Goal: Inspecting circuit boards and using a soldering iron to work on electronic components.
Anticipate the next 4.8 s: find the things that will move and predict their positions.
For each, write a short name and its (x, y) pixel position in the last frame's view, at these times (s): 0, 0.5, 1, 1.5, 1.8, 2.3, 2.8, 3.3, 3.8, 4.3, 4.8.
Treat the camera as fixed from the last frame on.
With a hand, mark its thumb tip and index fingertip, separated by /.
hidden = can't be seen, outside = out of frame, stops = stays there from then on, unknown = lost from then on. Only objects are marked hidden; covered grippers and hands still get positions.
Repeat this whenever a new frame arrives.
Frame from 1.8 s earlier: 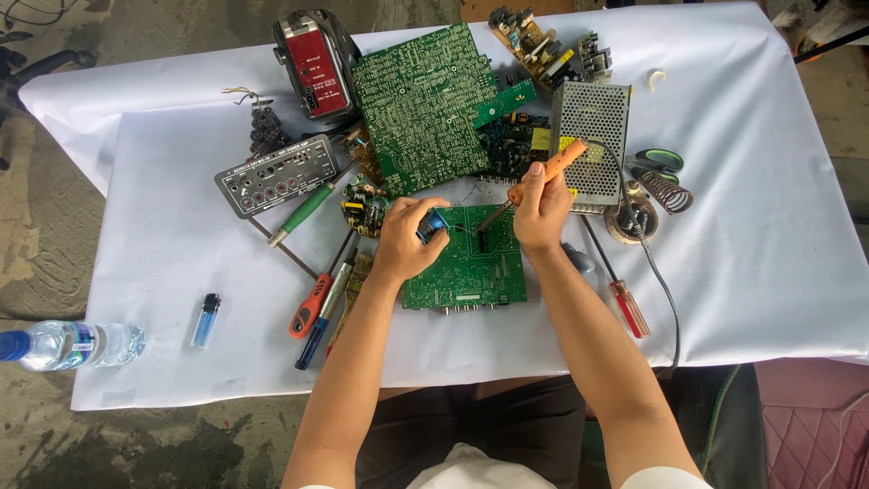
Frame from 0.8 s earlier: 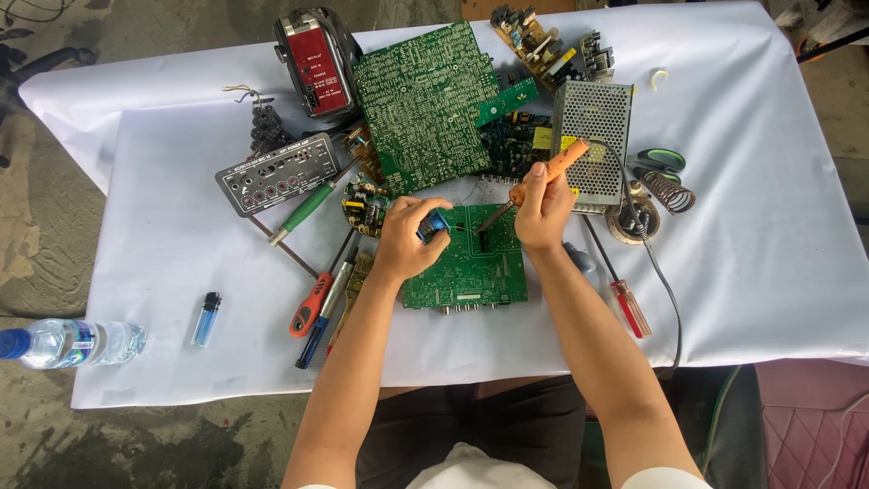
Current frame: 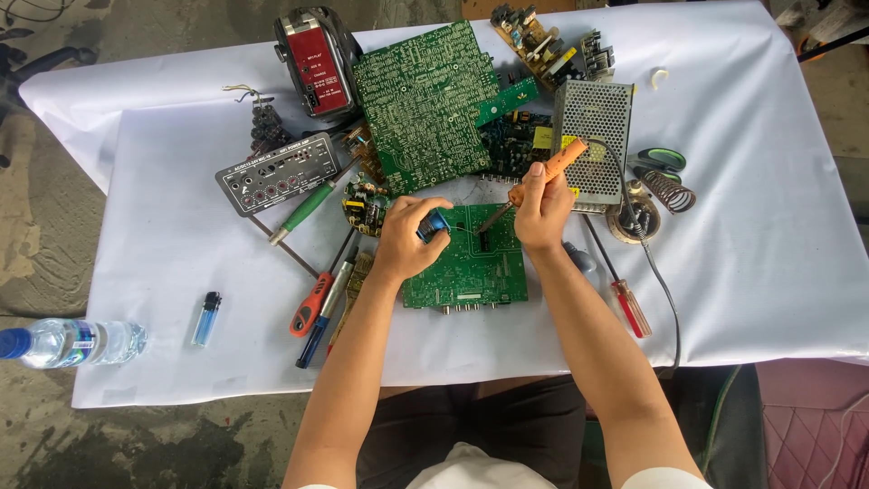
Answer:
orange soldering iron: (538, 179) (538, 179) (536, 179) (535, 179) (535, 178) (533, 180) (535, 182) (530, 182) (520, 184) stops
blue solder wire spool: (433, 225) (433, 225) (434, 224) (434, 223) (434, 223) (433, 224) (424, 225) (392, 285) (391, 284) (393, 285) (409, 256)
left hand: (443, 231)/(453, 204) (443, 232)/(454, 205) (444, 232)/(452, 205) (443, 231)/(452, 206) (444, 230)/(452, 205) (444, 229)/(452, 203) (444, 230)/(444, 201) (407, 281)/(400, 262) (405, 278)/(397, 262) (410, 279)/(401, 264) (425, 253)/(419, 233)
right hand: (541, 168)/(522, 184) (541, 167)/(522, 184) (541, 166)/(522, 185) (539, 167)/(522, 185) (539, 168)/(522, 184) (537, 170)/(518, 186) (540, 170)/(521, 182) (533, 172)/(515, 184) (508, 177)/(507, 180) stops

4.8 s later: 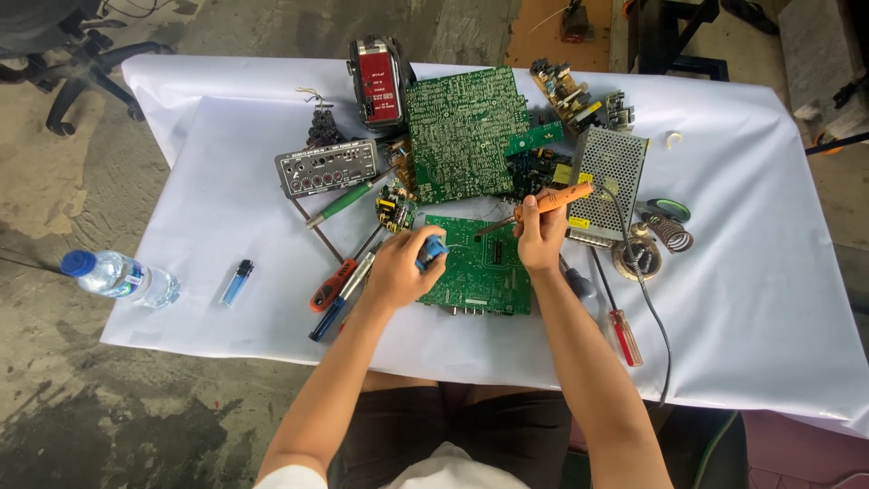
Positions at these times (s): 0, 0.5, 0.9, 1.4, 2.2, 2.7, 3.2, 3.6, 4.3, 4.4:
blue solder wire spool: (430, 251) (439, 196) (440, 218) stops
left hand: (445, 251)/(443, 233) (447, 206)/(458, 186) (447, 231)/(463, 214) (443, 229)/(454, 213) stops

